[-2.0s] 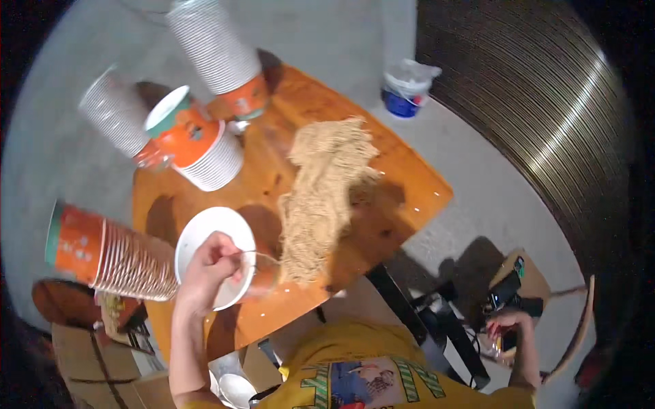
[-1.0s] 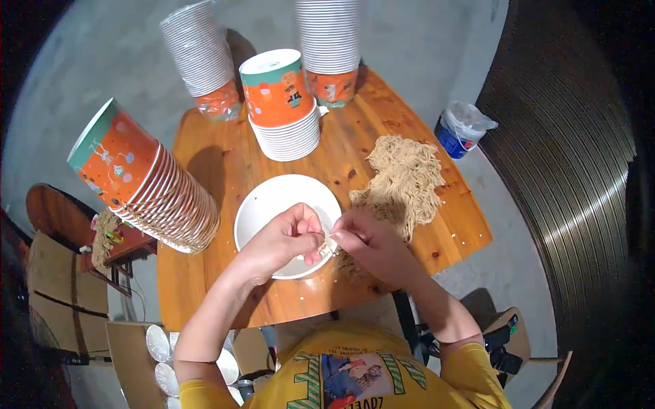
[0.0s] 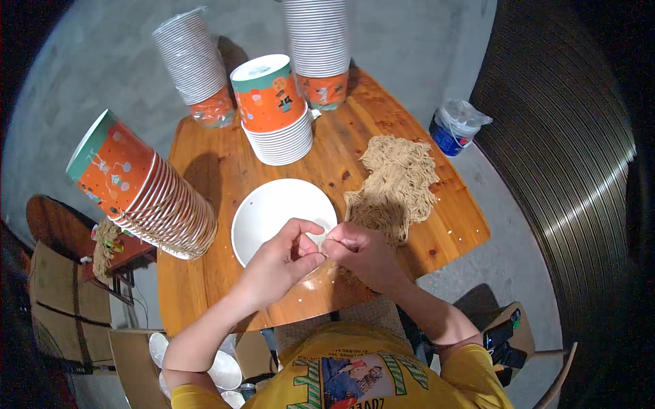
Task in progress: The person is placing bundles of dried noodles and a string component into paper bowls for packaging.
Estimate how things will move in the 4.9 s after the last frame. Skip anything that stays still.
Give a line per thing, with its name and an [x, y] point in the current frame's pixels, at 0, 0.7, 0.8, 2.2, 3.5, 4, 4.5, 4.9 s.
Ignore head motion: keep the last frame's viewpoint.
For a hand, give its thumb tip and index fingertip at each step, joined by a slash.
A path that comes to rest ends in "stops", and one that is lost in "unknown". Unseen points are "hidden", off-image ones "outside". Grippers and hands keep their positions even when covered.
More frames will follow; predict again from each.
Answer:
left hand: [324, 260]/[320, 235] [319, 260]/[326, 248] [317, 260]/[325, 248] [320, 261]/[315, 254] [318, 257]/[313, 254] [315, 256]/[312, 253] [316, 256]/[318, 244] [315, 259]/[312, 254]
right hand: [326, 245]/[332, 251] [326, 251]/[326, 252] [327, 251]/[325, 251] [329, 255]/[335, 254] [326, 266]/[333, 257] [325, 262]/[332, 256] stops

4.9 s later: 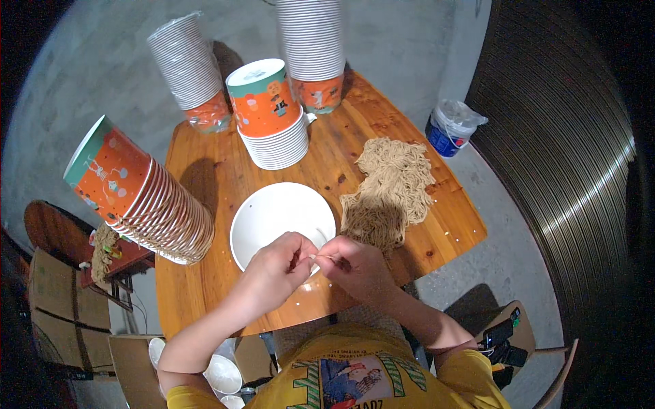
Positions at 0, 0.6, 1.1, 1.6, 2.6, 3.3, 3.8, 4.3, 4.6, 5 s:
piece of tan twine: [317, 257] [316, 258] [324, 252] [322, 256] [321, 257] [324, 261] [323, 257] [325, 262] [324, 266] [322, 270]
left hand: [311, 262]/[308, 258] [309, 257]/[305, 253] [317, 258]/[311, 237] [319, 257]/[309, 235] [318, 263]/[317, 247] [319, 262]/[318, 250] [321, 265]/[319, 248] [317, 262]/[317, 251] [316, 260]/[311, 257] [316, 260]/[310, 256]
right hand: [319, 261]/[324, 259] [317, 267]/[323, 258] [327, 256]/[330, 250] [332, 264]/[329, 253] [330, 258]/[330, 255] [327, 257]/[331, 264] [328, 256]/[332, 260] [334, 251]/[334, 263] [331, 267]/[330, 273] [326, 279]/[327, 281]

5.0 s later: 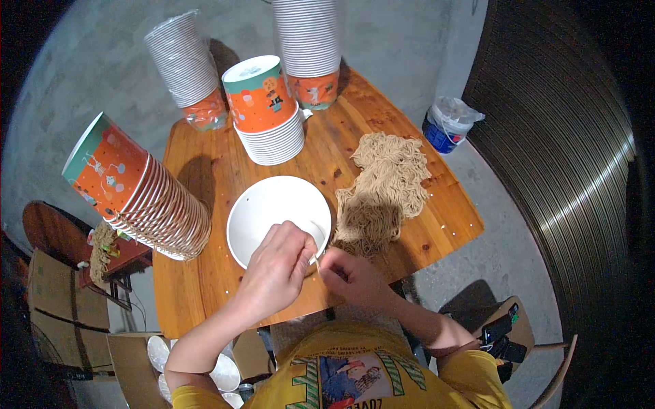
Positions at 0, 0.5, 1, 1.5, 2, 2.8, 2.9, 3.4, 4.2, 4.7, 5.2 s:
orange and green paper bucket with white interior: [279, 226] [277, 224] [287, 214] [292, 207] [296, 197] [287, 206] [280, 230] [267, 228] [267, 228] [267, 228] [260, 222]
piece of tan twine: [317, 263] [314, 275] [305, 272] [293, 263] [294, 251] [292, 176] [286, 175] [261, 185] [292, 187] [305, 193] [298, 189]
left hand: [311, 252]/[305, 249] [275, 284]/[270, 281] [300, 269]/[313, 273] [289, 257]/[303, 258] [286, 242]/[295, 245] [272, 237]/[263, 237] [246, 236]/[240, 237] [305, 248]/[285, 203] [296, 240]/[285, 230] [285, 262]/[276, 253] [276, 257]/[278, 235]
right hand: [321, 273]/[323, 274] [318, 295]/[326, 291] [310, 299]/[312, 292] [301, 303]/[301, 296] [295, 298]/[291, 295] [340, 163]/[326, 177] [340, 150]/[328, 170] [298, 168]/[286, 185] [308, 237]/[305, 218] [321, 260]/[327, 254] [309, 260]/[316, 254]

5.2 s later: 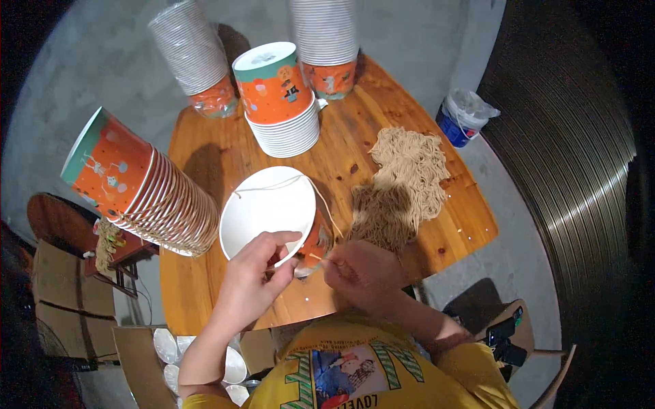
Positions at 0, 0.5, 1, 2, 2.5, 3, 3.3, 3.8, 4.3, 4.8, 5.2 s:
piece of tan twine: [315, 189] [312, 184] [310, 182] [318, 183] [327, 193] [323, 191] [311, 218] [324, 195] [322, 219] [328, 229] [330, 228]
left hand: [291, 262]/[294, 239] [290, 261]/[293, 235] [304, 263]/[308, 243] [321, 243]/[313, 247] [303, 221]/[300, 229] [320, 238]/[322, 222] [323, 234]/[325, 235] [329, 234]/[333, 238] [329, 230]/[332, 233] [325, 235]/[328, 228] [328, 235]/[328, 224]
right hand: [325, 265]/[333, 259] [313, 255]/[321, 247] [317, 256]/[325, 252] [328, 258]/[333, 253] [338, 240]/[343, 232] [326, 234]/[329, 234] [328, 222]/[327, 218] [340, 217]/[341, 206] [340, 251]/[344, 238] [334, 256]/[332, 247] [339, 243]/[348, 239]

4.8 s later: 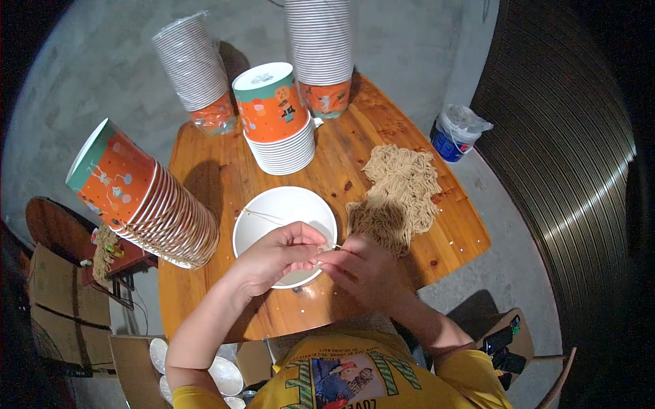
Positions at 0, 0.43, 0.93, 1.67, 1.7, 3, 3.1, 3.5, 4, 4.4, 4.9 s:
left hand: [320, 248]/[323, 242] [323, 249]/[323, 239] [325, 256]/[328, 240] [325, 256]/[320, 249] [325, 256]/[320, 249] [325, 265]/[330, 248] [327, 258]/[329, 239] [327, 256]/[325, 247] [325, 253]/[321, 249] stops
right hand: [329, 269]/[327, 260] [333, 256]/[342, 253] [334, 252]/[338, 250] [335, 253]/[339, 248] [335, 253]/[339, 247] [336, 253]/[340, 250] [336, 252]/[340, 250] [336, 252]/[339, 251] [333, 259]/[338, 254] [336, 255]/[340, 248] [338, 258]/[340, 245]

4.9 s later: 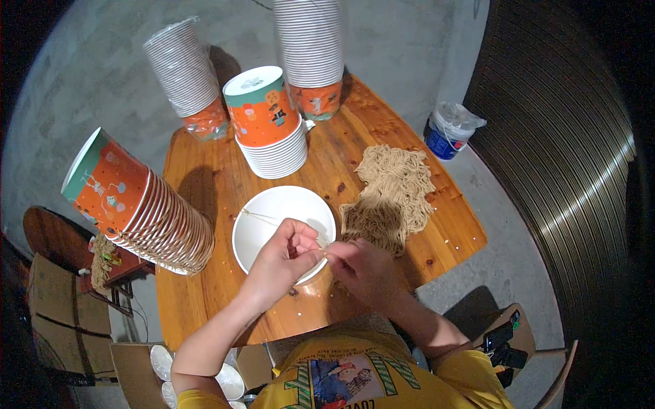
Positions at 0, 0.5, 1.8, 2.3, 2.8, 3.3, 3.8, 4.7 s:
orange and green paper bucket with white interior: [283, 236] [283, 236] [283, 236] [273, 230] [281, 226] [286, 225] [287, 224] [297, 214]
piece of tan twine: [320, 247] [321, 244] [316, 258] [302, 248] [301, 261] [303, 249] [302, 249] [316, 235]
left hand: [320, 253]/[313, 239] [320, 254]/[314, 240] [309, 252]/[306, 248] [271, 280]/[266, 278] [303, 284]/[311, 285] [305, 287]/[313, 283] [306, 288]/[311, 286] [291, 266]/[295, 268]
right hand: [332, 260]/[333, 248] [332, 265]/[333, 254] [325, 273]/[326, 270] [319, 293]/[322, 285] [316, 311]/[315, 307] [318, 311]/[316, 308] [319, 315]/[316, 312] [329, 306]/[323, 298]

